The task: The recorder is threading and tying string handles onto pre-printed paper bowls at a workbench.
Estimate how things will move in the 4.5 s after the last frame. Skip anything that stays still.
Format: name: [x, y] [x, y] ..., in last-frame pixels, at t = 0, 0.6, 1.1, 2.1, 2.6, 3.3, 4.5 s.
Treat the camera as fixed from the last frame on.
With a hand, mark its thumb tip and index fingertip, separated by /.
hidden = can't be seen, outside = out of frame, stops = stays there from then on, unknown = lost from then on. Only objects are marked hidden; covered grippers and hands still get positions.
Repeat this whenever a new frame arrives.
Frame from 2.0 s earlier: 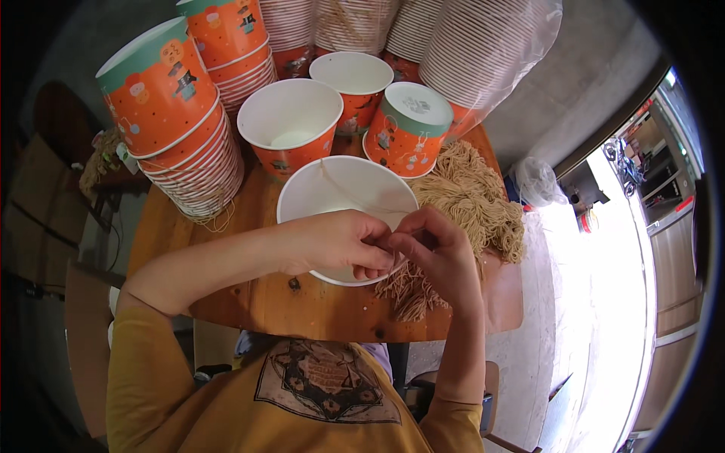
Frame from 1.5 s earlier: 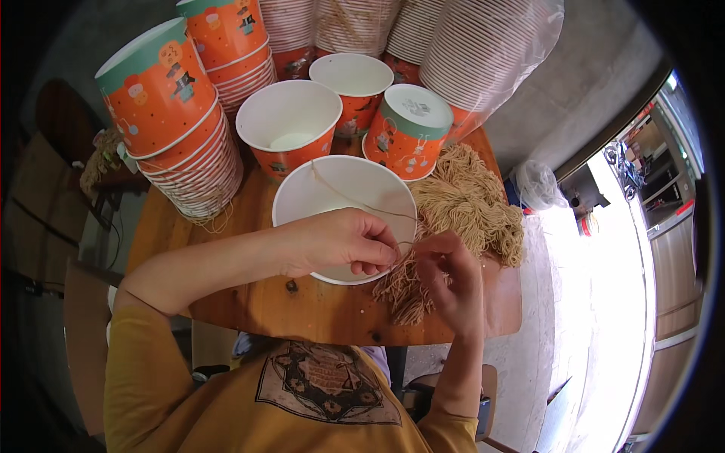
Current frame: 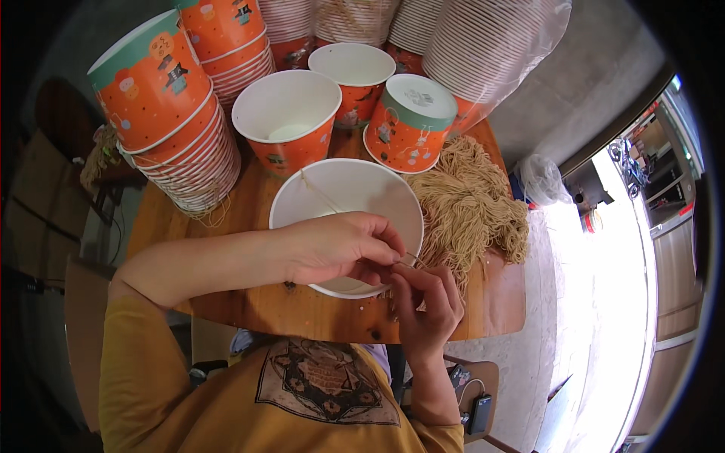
piece of tan twine: [399, 255] [397, 252] [397, 255] [388, 265] [391, 266] stops
left hand: [395, 254]/[399, 252] [390, 259]/[397, 243] [391, 258]/[399, 242] [379, 273]/[389, 265] [383, 271]/[391, 260] stops
right hand: [391, 278]/[400, 266] [399, 285]/[403, 259] [406, 290]/[404, 272] [394, 282]/[406, 280] [398, 285]/[404, 284] [402, 279]/[404, 274] [392, 285]/[401, 281]

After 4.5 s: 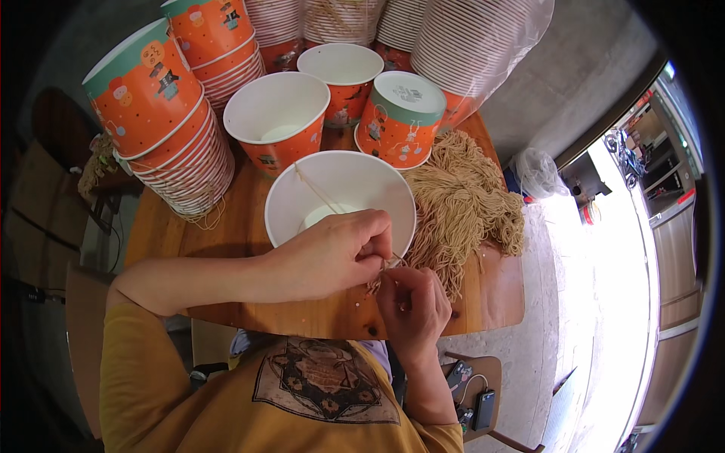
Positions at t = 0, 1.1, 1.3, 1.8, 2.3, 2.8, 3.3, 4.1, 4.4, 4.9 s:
orange printed paper bowl: [340, 212] [340, 212] [340, 212] [340, 212] [340, 212] [340, 212] [340, 212] [335, 215] [361, 211] [345, 210]
piece of tan twine: [387, 259] [397, 259] [398, 261] [395, 259] [387, 263] [388, 268] [382, 264] [375, 213] [386, 247] [354, 220]
left hand: [377, 265]/[379, 252] [393, 267]/[397, 249] [395, 269]/[396, 251] [395, 268]/[395, 250] [378, 262]/[386, 255] [376, 271]/[378, 268] [375, 271]/[376, 266] [354, 290]/[352, 267] [337, 284]/[346, 273] [335, 247]/[355, 239]
right hand: [386, 280]/[394, 275] [402, 268]/[416, 262] [402, 271]/[415, 262] [398, 271]/[406, 269] [404, 270]/[411, 267] [397, 275]/[406, 270] [395, 278]/[406, 259] [423, 281]/[428, 271] [401, 255]/[401, 245] [369, 222]/[370, 218]

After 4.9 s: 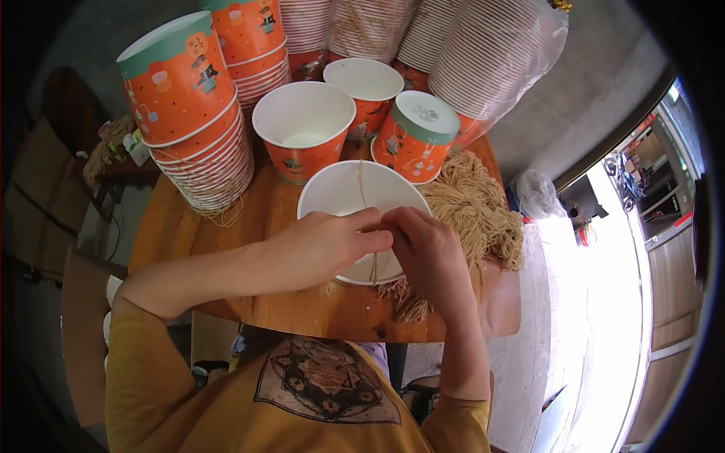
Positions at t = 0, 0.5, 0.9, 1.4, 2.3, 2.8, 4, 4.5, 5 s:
orange printed paper bowl: [365, 217] [364, 223] [367, 226] [363, 221] [343, 217] [345, 211] outside [243, 10] [245, 24]
left hand: [356, 250]/[377, 244] [360, 283]/[374, 279] [354, 290]/[368, 280] [363, 299]/[369, 278] [359, 272]/[359, 265] [361, 281]/[360, 265] [161, 95]/[138, 60] [157, 91]/[140, 62] [274, 164]/[278, 139]
right hand: [390, 230]/[391, 226] [389, 218]/[393, 218] [377, 220]/[383, 221] [378, 217]/[386, 220] [381, 212]/[384, 205] [379, 208]/[381, 200] outside [290, 42]/[287, 54] [376, 100]/[367, 103]

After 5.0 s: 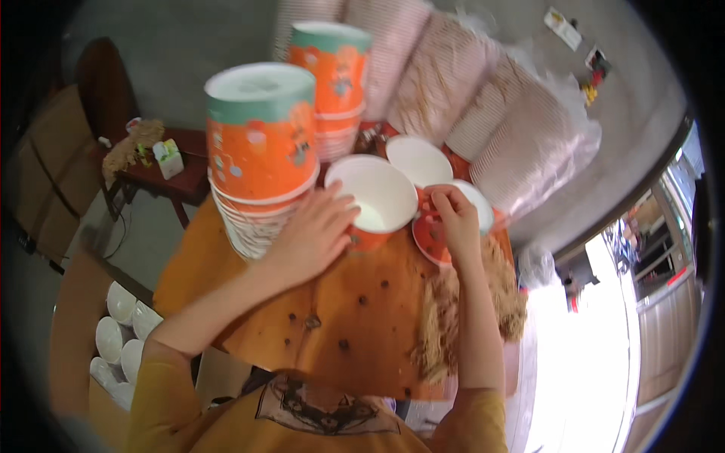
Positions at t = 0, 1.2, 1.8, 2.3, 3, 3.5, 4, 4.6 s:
orange printed paper bowl: [369, 202] [382, 268] [382, 268] [382, 268] [389, 271] [385, 270] stops
piece of tan twine: hidden hidden [454, 316] [415, 343] [412, 313] [406, 301] [409, 301] [419, 297]
left hand: [341, 236]/[351, 215] [316, 283]/[343, 278] [442, 341]/[451, 313] [391, 356]/[389, 351] [397, 321]/[413, 305] [394, 314]/[407, 295] [397, 291]/[406, 276] [401, 278]/[400, 274]
right hand: [436, 192]/[426, 192] [460, 301]/[460, 297] [458, 323]/[461, 316] [462, 328]/[462, 318] [411, 319]/[421, 321] [402, 309]/[415, 308] [401, 306]/[412, 306] [426, 299]/[432, 295]

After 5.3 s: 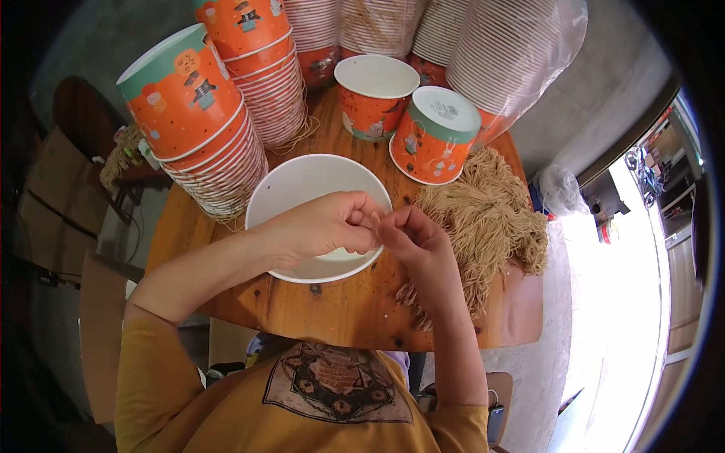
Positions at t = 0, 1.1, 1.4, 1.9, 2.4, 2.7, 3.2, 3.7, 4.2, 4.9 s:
piece of tan twine: [377, 220] [391, 254] [401, 245] [405, 253] [401, 251] [383, 257] [382, 258] [401, 251] [403, 256] [401, 261]
left hand: [373, 242]/[383, 229] [392, 273]/[397, 275] [394, 260]/[400, 266] [397, 256]/[403, 259] [399, 254]/[404, 255] [395, 249]/[400, 246] [392, 253]/[400, 243] [392, 258]/[405, 232] [394, 267]/[394, 257] [395, 260]/[391, 253]
right hand: [383, 225]/[386, 230] [402, 224]/[388, 222] [415, 255]/[418, 249] [402, 275]/[413, 275] [390, 271]/[402, 271] [395, 272]/[397, 265] [398, 273]/[396, 263] [406, 263]/[417, 243] [406, 264]/[415, 261] [405, 272]/[413, 266]

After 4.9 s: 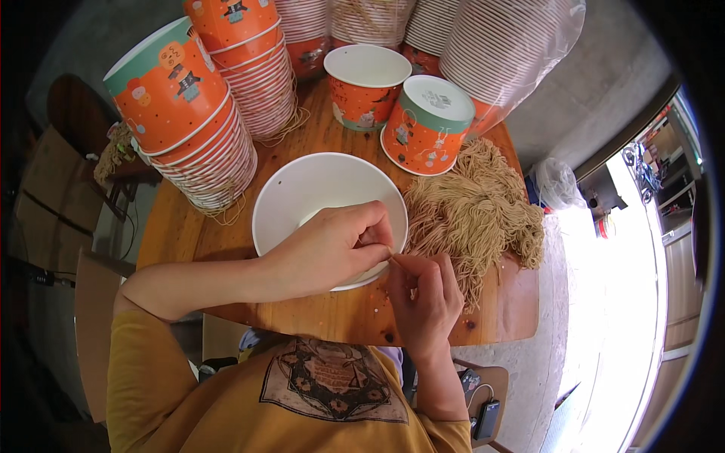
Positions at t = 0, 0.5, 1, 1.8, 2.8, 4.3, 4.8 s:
piece of tan twine: [391, 254] [398, 252] [398, 250] [395, 258] [389, 262] [373, 241] [384, 252]
left hand: [384, 253]/[380, 246] [387, 257]/[395, 229] [390, 255]/[396, 221] [378, 259]/[381, 249] [373, 253]/[372, 246] [367, 265]/[360, 257] [365, 261]/[356, 256]
right hand: [395, 265]/[403, 259] [397, 260]/[408, 263] [405, 264]/[412, 249] [401, 261]/[406, 257] [397, 272]/[409, 265] [383, 244]/[387, 235] [408, 264]/[410, 257]

